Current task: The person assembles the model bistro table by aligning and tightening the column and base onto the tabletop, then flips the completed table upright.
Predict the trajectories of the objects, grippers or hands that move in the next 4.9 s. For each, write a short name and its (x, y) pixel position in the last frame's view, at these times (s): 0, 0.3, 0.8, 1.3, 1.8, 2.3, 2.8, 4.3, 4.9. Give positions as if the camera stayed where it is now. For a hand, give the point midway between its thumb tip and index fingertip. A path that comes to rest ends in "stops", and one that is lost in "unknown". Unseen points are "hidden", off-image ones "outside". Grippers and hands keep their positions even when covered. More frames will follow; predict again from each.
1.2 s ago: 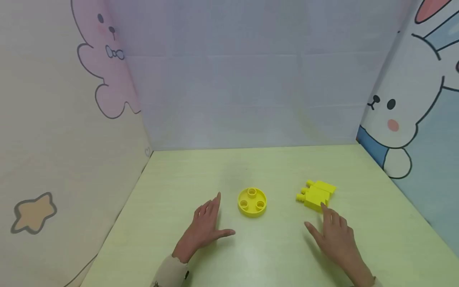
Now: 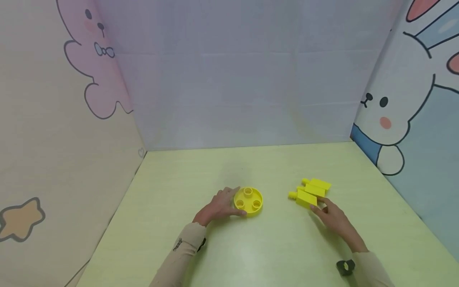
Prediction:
yellow plastic table leg: (304, 199) (302, 199) (292, 197) (263, 183) (252, 183) (250, 184) (250, 184) (247, 182) (248, 180)
right hand: (314, 202) (310, 202) (299, 193) (266, 179) (252, 181) (250, 182) (249, 183) (248, 183) (246, 177)

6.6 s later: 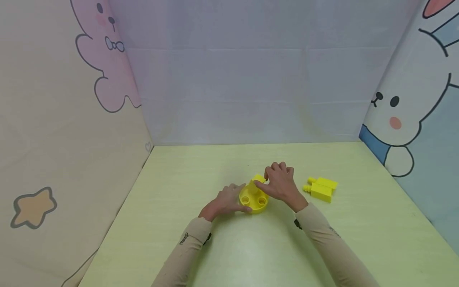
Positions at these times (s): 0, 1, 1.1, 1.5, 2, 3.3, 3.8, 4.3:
right hand: (260, 183) (253, 184) (254, 184) (248, 181) (248, 179) (254, 175) (254, 175) (279, 179)

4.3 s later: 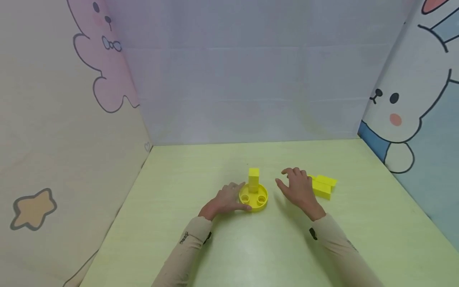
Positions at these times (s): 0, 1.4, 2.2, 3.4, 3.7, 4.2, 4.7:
yellow plastic table leg: (321, 190) (318, 188) (310, 188) (268, 193) (267, 192) (267, 194) (264, 196)
right hand: (279, 178) (326, 192) (314, 189) (267, 191) (264, 189) (266, 193) (265, 197)

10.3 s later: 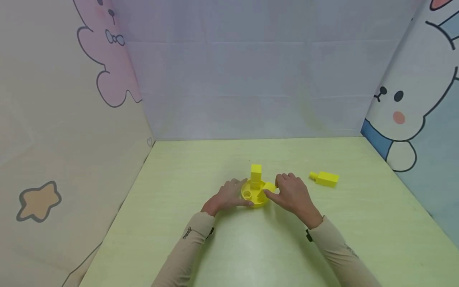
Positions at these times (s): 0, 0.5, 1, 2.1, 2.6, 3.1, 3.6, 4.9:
yellow plastic table leg: (268, 190) (268, 195) (269, 194) (275, 184) (275, 185) (275, 185) (276, 179) (276, 179)
yellow plastic table leg: (326, 179) (326, 179) (323, 180) (325, 180) (325, 182) (311, 191) (277, 197) (264, 192)
left hand: (249, 191) (249, 195) (249, 195) (255, 199) stops
right hand: (271, 192) (284, 189) (326, 181) (336, 184) (334, 186) (316, 192) (281, 197) (264, 187)

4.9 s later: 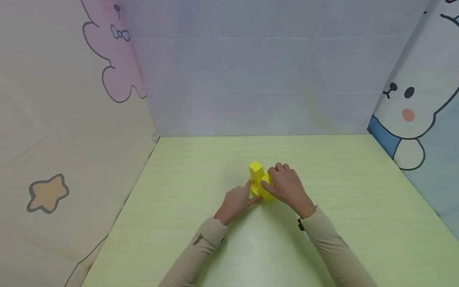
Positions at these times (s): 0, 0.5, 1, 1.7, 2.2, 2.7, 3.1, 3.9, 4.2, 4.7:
right hand: (267, 181) (271, 186) (273, 187) (269, 190) (267, 191) (260, 188) (261, 186) (261, 183) (261, 183) (269, 184)

